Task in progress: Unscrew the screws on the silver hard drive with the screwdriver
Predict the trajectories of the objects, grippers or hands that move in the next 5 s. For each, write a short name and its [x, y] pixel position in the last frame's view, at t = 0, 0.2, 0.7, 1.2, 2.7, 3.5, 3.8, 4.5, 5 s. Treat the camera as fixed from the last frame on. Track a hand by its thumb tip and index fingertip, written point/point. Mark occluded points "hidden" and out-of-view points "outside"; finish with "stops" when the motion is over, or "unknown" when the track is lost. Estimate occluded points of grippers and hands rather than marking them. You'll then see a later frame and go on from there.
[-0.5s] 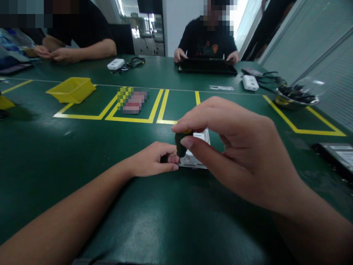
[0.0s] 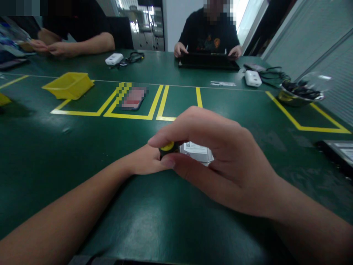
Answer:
black and yellow screwdriver: [169, 150] [165, 162] [182, 143] [181, 145] [176, 144] [173, 145] [172, 144] [175, 144] [172, 141]
right hand: [173, 158]/[153, 147] [169, 170]/[139, 160] [183, 133]/[178, 129] [184, 131]/[178, 133] [184, 137]/[180, 129] [187, 136]/[170, 130] [187, 136]/[169, 129] [182, 135]/[175, 133] [195, 137]/[168, 129]

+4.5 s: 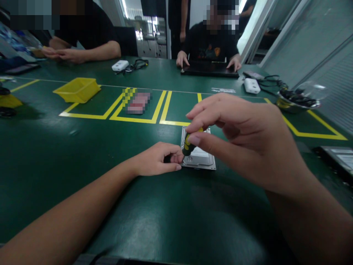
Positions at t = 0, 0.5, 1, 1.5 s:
black and yellow screwdriver: [189, 145] [187, 143] [187, 144] [182, 146]
right hand: [195, 137]/[190, 135] [205, 139]/[184, 132] [202, 139]/[181, 132] [192, 139]/[175, 133]

